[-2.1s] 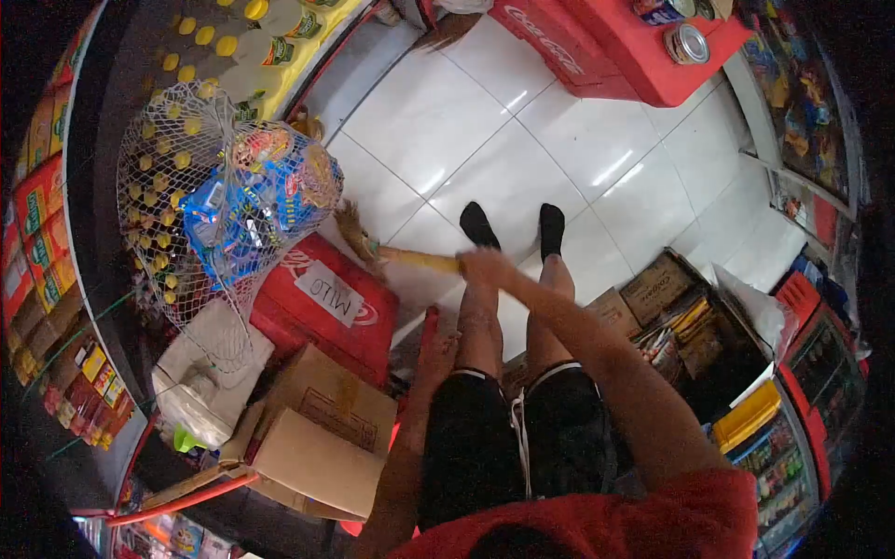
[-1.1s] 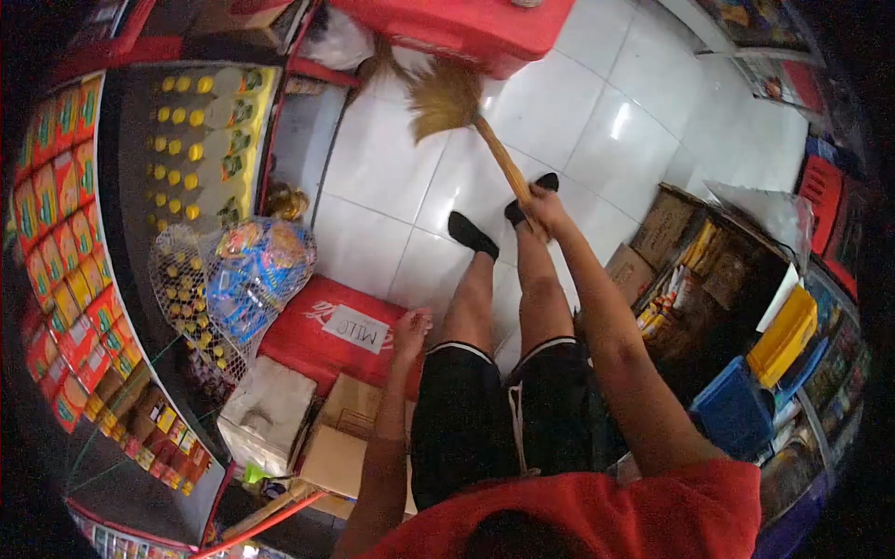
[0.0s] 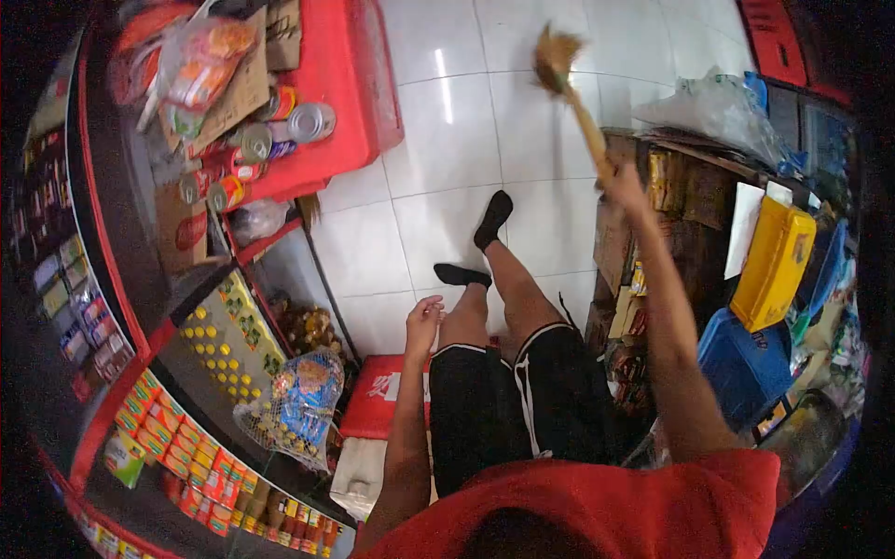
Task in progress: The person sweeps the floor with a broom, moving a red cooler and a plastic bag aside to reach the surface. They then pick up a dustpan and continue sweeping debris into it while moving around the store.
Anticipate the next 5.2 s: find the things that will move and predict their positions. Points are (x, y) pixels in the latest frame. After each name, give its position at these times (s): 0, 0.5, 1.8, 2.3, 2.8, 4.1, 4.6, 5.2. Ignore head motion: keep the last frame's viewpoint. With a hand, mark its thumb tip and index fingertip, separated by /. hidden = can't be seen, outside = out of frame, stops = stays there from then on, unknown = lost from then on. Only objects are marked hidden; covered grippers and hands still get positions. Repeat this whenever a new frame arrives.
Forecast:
straw broom with wooden handle: (576, 103) (590, 150) (462, 9) outside outside outside outside outside
left hand: (435, 304)/(441, 298) (451, 168)/(459, 160) outside outside (372, 1)/outside outside outside (371, 5)/(371, 1)
right hand: (600, 175)/(602, 166) (615, 208)/(619, 193) (505, 90)/(511, 68) (566, 64)/(559, 72) (431, 7)/(435, 6) outside (500, 37)/(510, 45) outside/(520, 0)

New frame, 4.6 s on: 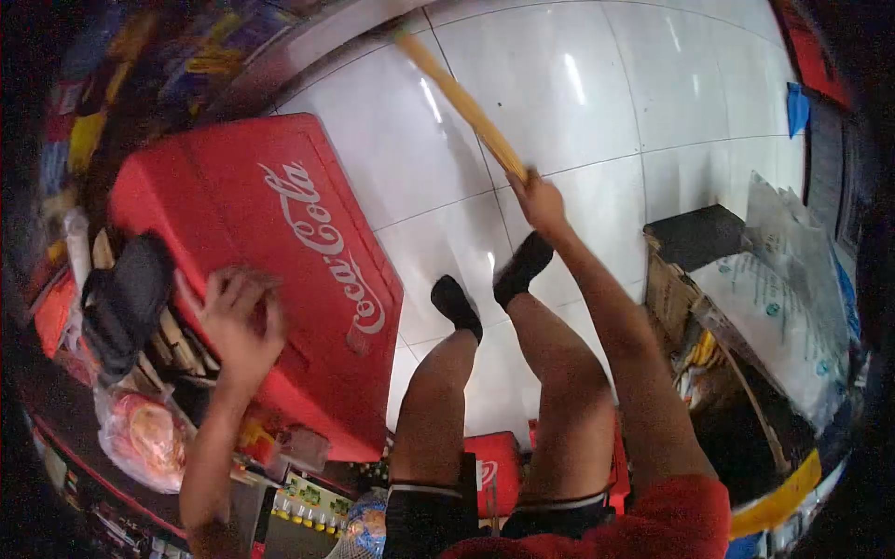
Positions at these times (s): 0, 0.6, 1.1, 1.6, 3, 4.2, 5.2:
straw broom with wooden handle: (442, 78) (526, 49) (550, 116) (532, 116) (768, 250) (692, 325) (790, 185)
left hand: (270, 298)/(270, 286) (272, 295)/(268, 279) (260, 308)/(260, 298) (264, 307)/(263, 301) (273, 307)/(269, 300) (286, 314)/(279, 305) (413, 182)/(424, 173)
right hand: (510, 175)/(525, 174) (513, 63)/(524, 60) (561, 355)/(570, 323) (580, 293)/(585, 256) (710, 461)/(741, 408) (627, 536)/(661, 510) (766, 251)/(768, 243)

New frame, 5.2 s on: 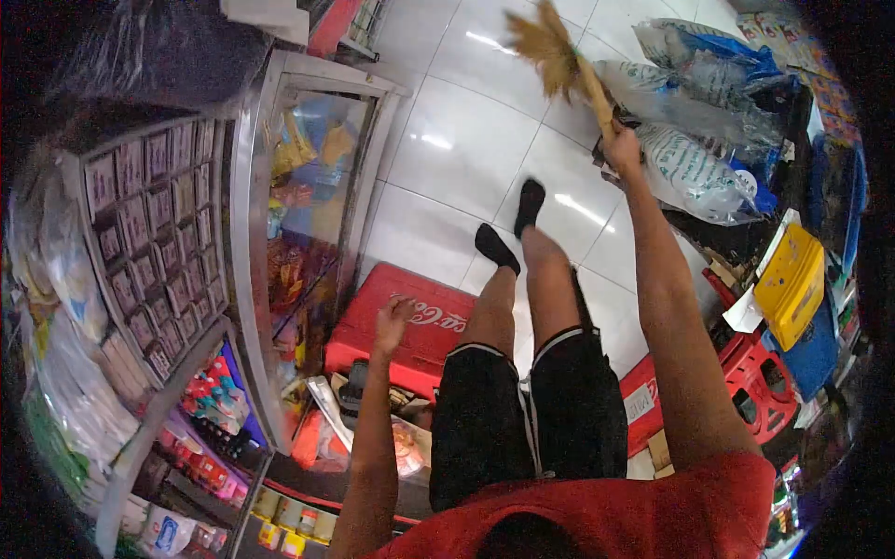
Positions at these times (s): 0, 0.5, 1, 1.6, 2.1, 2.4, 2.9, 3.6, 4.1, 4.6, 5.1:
straw broom with wooden handle: (585, 75) (513, 3) outside outside outside hidden hidden outside hidden hidden hidden
left hand: (409, 304)/(412, 298) (441, 259)/(446, 258) (377, 139)/(384, 139) (490, 35)/(493, 40) outside unknown
right hand: (604, 143)/(611, 127) (593, 123)/(595, 96) (566, 11)/(562, 11) outside/(580, 4) outside unknown

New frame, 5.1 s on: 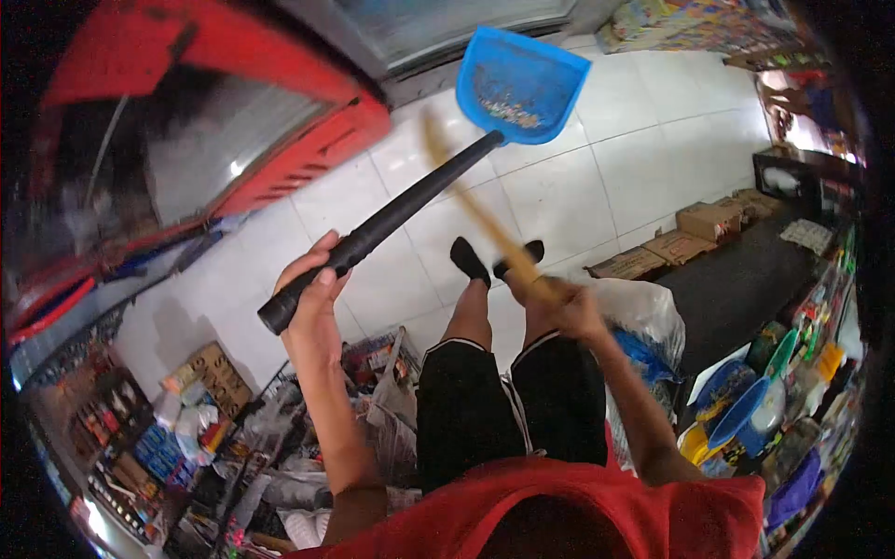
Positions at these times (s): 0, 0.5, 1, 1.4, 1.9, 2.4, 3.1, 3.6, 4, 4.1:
straw broom with wooden handle: (473, 207) (592, 185) (590, 212) (623, 220) (648, 218) (665, 216) (581, 190) (645, 149) (646, 164) (625, 190)
blue dustpan with long black handle: (509, 112) (506, 110) (485, 107) (484, 110) (504, 116) (524, 105) (541, 95) (560, 86) (571, 81) (573, 78)
left hand: (327, 274)/(323, 252) (445, 204)/(440, 186) (458, 190)/(448, 175) (460, 187)/(453, 172) (475, 127)/(467, 117) (488, 71)/(487, 61) (529, 61)/(525, 52) (599, 81)/(594, 69) (635, 91)/(625, 81) (645, 92)/(635, 82)
right hand: (545, 293)/(544, 279) (627, 234)/(624, 230) (648, 300)/(644, 285) (660, 267)/(656, 263) (693, 306)/(691, 298) (695, 256)/(696, 247) (658, 281)/(651, 265) (680, 201)/(676, 195) (704, 251)/(697, 238) (685, 260)/(675, 248)

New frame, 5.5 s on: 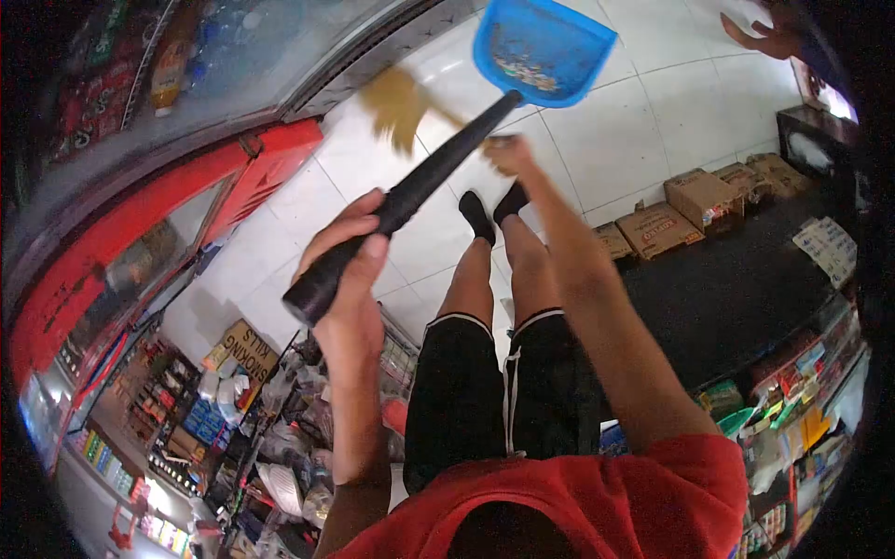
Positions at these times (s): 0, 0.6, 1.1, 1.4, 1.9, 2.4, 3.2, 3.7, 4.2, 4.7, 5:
straw broom with wooden handle: (439, 108) (486, 63) (492, 4) (507, 1) (495, 11) (374, 200) (576, 33) (507, 6) (631, 51) (588, 57) (575, 65)
blue dustpan with long black handle: (527, 77) outside outside hidden hidden outside outside hidden hidden (401, 259) (347, 281)
left hand: (374, 244)/(361, 219) (400, 226)/(391, 195) (353, 66)/(345, 39) (431, 10)/outside (538, 20)/outside (413, 165)/(385, 132) (356, 175)/(329, 147) (210, 375)/(190, 321) (259, 558)/(243, 525) (340, 360)/(332, 344) (348, 375)/(340, 366)
right hand: (489, 155)/(491, 152) (559, 159)/(566, 144) (558, 94)/(558, 90) (556, 73)/(555, 73) (543, 79)/(544, 79) (480, 199)/(480, 202) (649, 91)/(645, 92) (593, 47)/(592, 52) (663, 62)/(659, 69) (656, 84)/(654, 90) (647, 91)/(643, 95)

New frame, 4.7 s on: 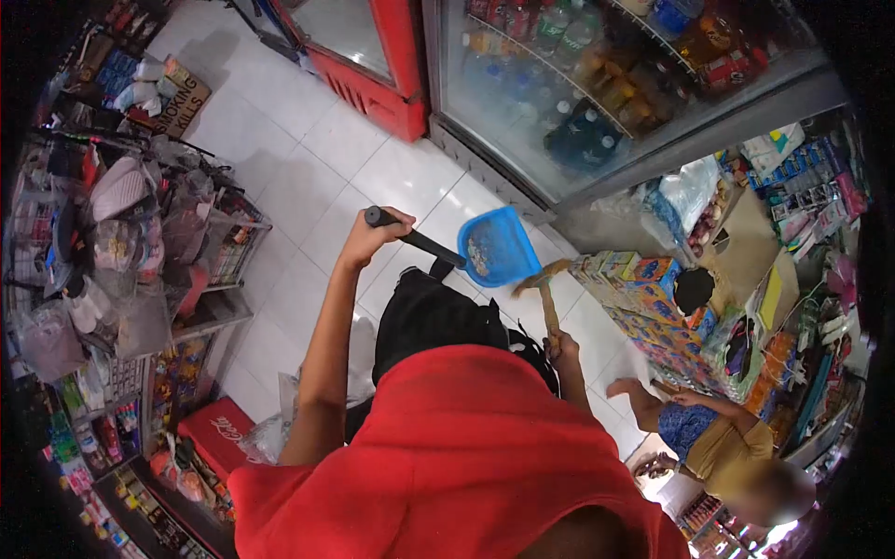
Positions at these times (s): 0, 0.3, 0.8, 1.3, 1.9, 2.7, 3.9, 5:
straw broom with wooden handle: (547, 298) (540, 293) (539, 289) (598, 288) (638, 289) (627, 283) (589, 256) (575, 343)
blue dustpan with long black handle: (482, 254) (444, 230) (435, 193) (440, 201) (440, 164) (470, 175) (517, 188) (563, 268)
left hand: (408, 236)/(409, 229) (372, 239)/(373, 232) (369, 216)/(370, 207) (388, 200)/(387, 193) (408, 167)/(411, 160) (438, 170)/(440, 164) (475, 163)/(478, 158) (529, 223)/(536, 220)
right hand: (554, 333)/(550, 335) (548, 330)/(544, 331) (566, 336)/(570, 325) (665, 314)/(660, 296) (684, 303)/(685, 299) (661, 309)/(666, 303) (577, 293)/(572, 294) (530, 372)/(533, 372)

